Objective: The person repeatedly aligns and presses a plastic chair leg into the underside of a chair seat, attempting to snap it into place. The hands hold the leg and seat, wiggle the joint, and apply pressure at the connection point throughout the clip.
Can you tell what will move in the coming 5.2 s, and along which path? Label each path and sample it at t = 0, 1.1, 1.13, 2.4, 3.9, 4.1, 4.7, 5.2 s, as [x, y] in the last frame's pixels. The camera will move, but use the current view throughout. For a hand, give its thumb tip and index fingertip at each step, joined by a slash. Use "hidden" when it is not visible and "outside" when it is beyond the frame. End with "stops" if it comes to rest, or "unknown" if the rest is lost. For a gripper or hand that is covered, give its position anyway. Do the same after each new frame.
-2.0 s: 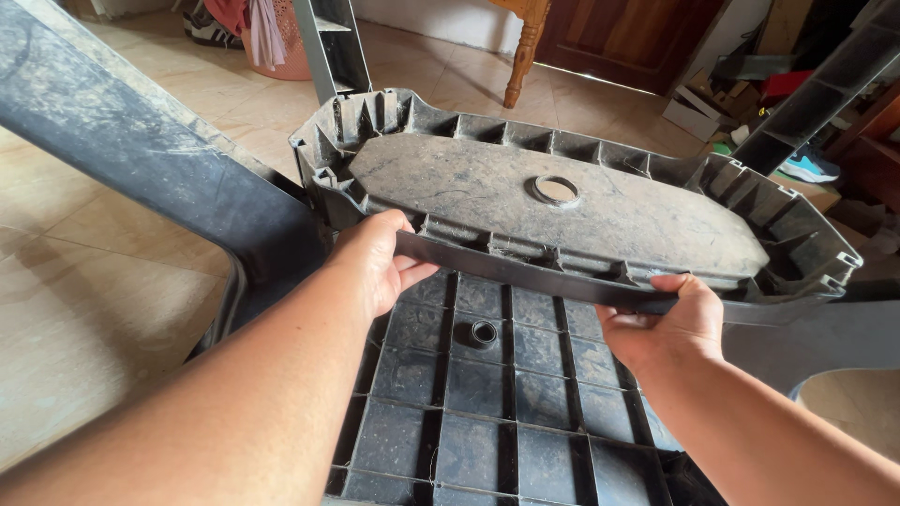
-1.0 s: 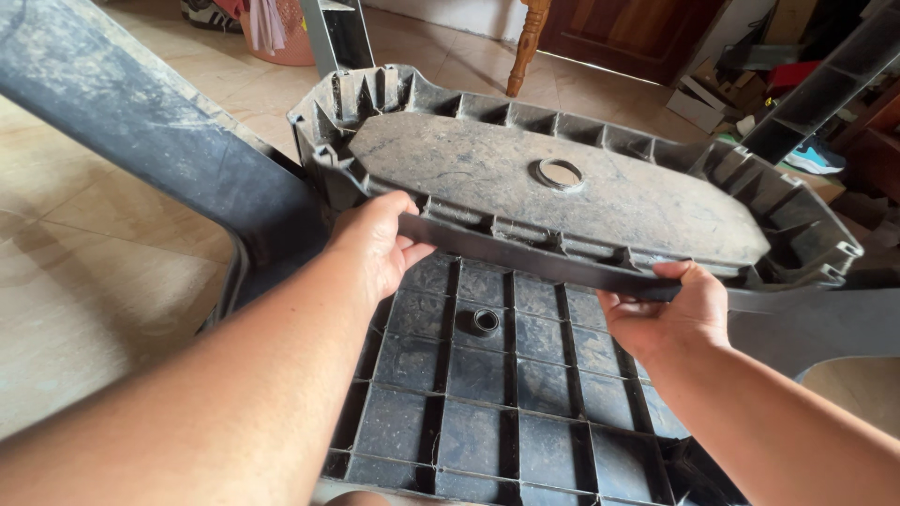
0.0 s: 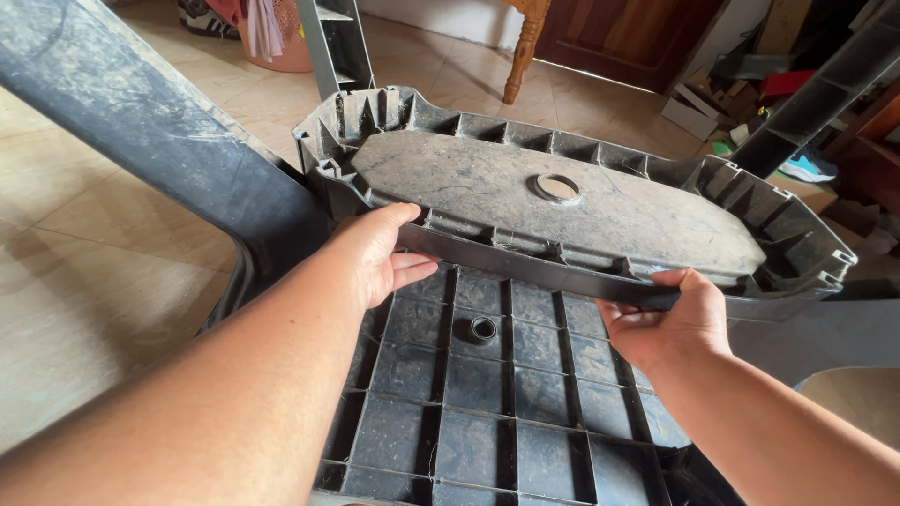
dusty oval black plastic shelf panel: [554, 201] [553, 199] [554, 199] [550, 200] [575, 209] [578, 207] [582, 206] [538, 184]
left hand: [415, 207]/[419, 215] [413, 216]/[420, 222] [413, 217]/[419, 222] [727, 283]/[718, 249] [751, 300]/[729, 296] [750, 296]/[729, 295] [726, 313]/[735, 270] [557, 126]/[550, 126]
right hand: [661, 276]/[648, 278] [687, 284]/[680, 287] [686, 284]/[679, 286] [760, 299]/[725, 300] [810, 326]/[856, 319] [808, 323]/[857, 316] [777, 331]/[822, 342] [678, 224]/[685, 242]

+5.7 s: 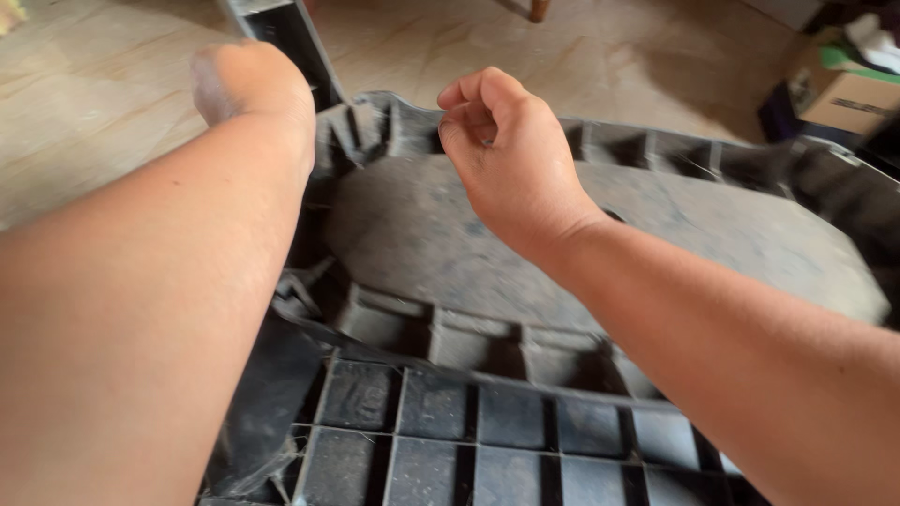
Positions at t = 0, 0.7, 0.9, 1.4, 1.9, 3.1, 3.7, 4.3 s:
dusty oval black plastic shelf panel: [598, 260] [541, 250] [536, 248] [539, 254] [549, 263] [581, 277] [581, 277] [610, 281]
left hand: [248, 60]/[240, 67] [312, 110]/[316, 158] [318, 98]/[326, 146] [323, 73]/[342, 128] [300, 64]/[335, 130] [425, 7]/outside [737, 130]/[745, 88] [743, 172]/[750, 160]
right hand: [448, 131]/[450, 116] [381, 124]/[381, 105] [382, 141]/[374, 110] [395, 138]/[367, 110] [387, 140]/[363, 120] [585, 114]/[587, 82] [886, 170]/[890, 180] [799, 221]/[797, 226]

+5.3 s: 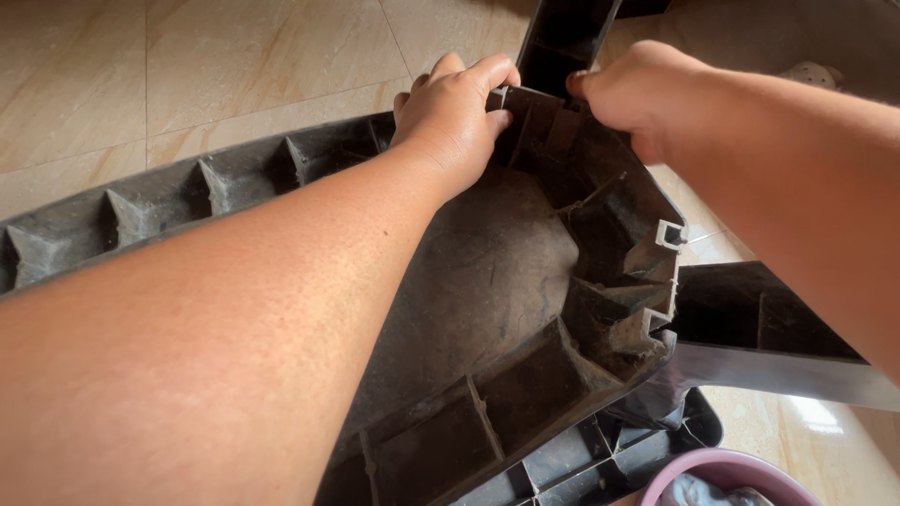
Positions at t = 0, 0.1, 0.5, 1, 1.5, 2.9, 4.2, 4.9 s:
dusty oval black plastic shelf panel: [401, 302] [401, 305] [395, 303] [398, 307] [396, 312] [399, 317] [394, 312] [398, 280]
left hand: [505, 121]/[516, 105] [506, 122]/[516, 108] [504, 125]/[508, 102] [497, 136]/[485, 84] [496, 136]/[483, 91] [501, 142]/[490, 106] [505, 135]/[498, 105] [514, 97]/[504, 70]
right hand: [571, 77]/[591, 116] [574, 70]/[587, 107] [573, 84]/[583, 110] [569, 84]/[598, 123] [538, 169]/[571, 193] [546, 179]/[566, 176] [569, 182]/[557, 157] [589, 149]/[591, 117]

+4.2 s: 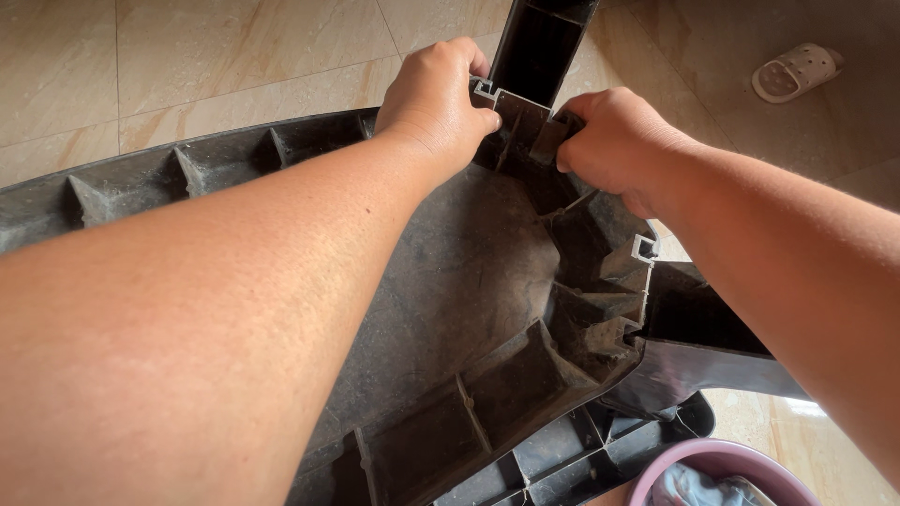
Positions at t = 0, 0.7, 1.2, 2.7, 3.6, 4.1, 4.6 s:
dusty oval black plastic shelf panel: [380, 302] [383, 269] [376, 277] [349, 292] [343, 302] [342, 306] [337, 312]
left hand: [492, 117]/[484, 84] [500, 76]/[489, 46] [497, 77]/[481, 55] [440, 99]/[431, 95] [466, 88]/[446, 101] [469, 101]/[451, 103] [470, 112]/[455, 122]
right hand: [559, 166]/[546, 139] [580, 131]/[582, 96] [578, 126]/[578, 101] [572, 135]/[571, 119] [592, 149]/[581, 146] [592, 159]/[586, 161] [591, 169]/[581, 162]

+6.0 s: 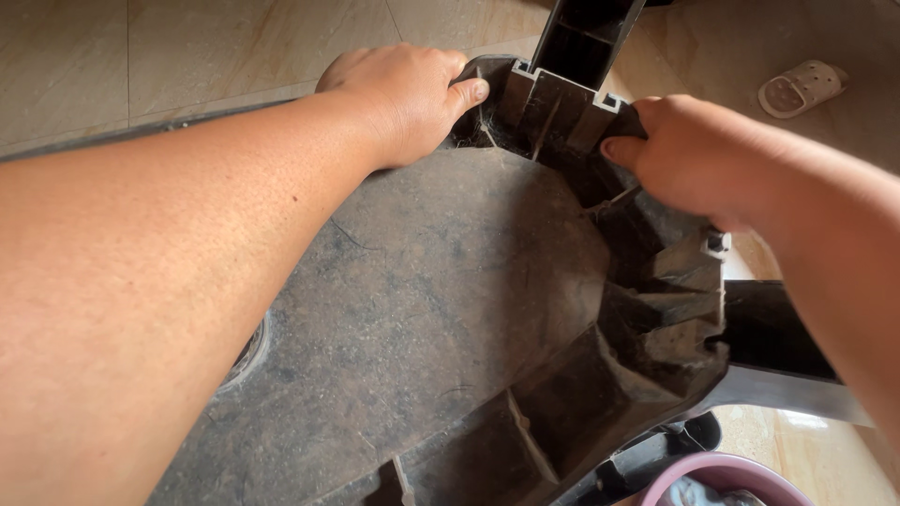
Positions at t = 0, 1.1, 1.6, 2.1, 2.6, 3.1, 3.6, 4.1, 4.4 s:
dusty oval black plastic shelf panel: [337, 309] [333, 303] [330, 303] [331, 296] [258, 269] [263, 265] [248, 282] [255, 267] [255, 269]
left hand: [478, 86]/[451, 98] [485, 78]/[455, 93] [488, 75]/[457, 93] [490, 72]/[456, 54] [607, 294]/[518, 149] outside [500, 443]/[516, 409] [507, 448]/[517, 426] [508, 444]/[519, 417]
right hand: [607, 150]/[619, 149] [611, 140]/[630, 132] [613, 138]/[629, 130] [616, 129]/[624, 122] [627, 111]/[630, 94] [630, 77]/[662, 15] [656, 71]/[662, 56] [643, 53]/[648, 34] [650, 68]/[657, 52]

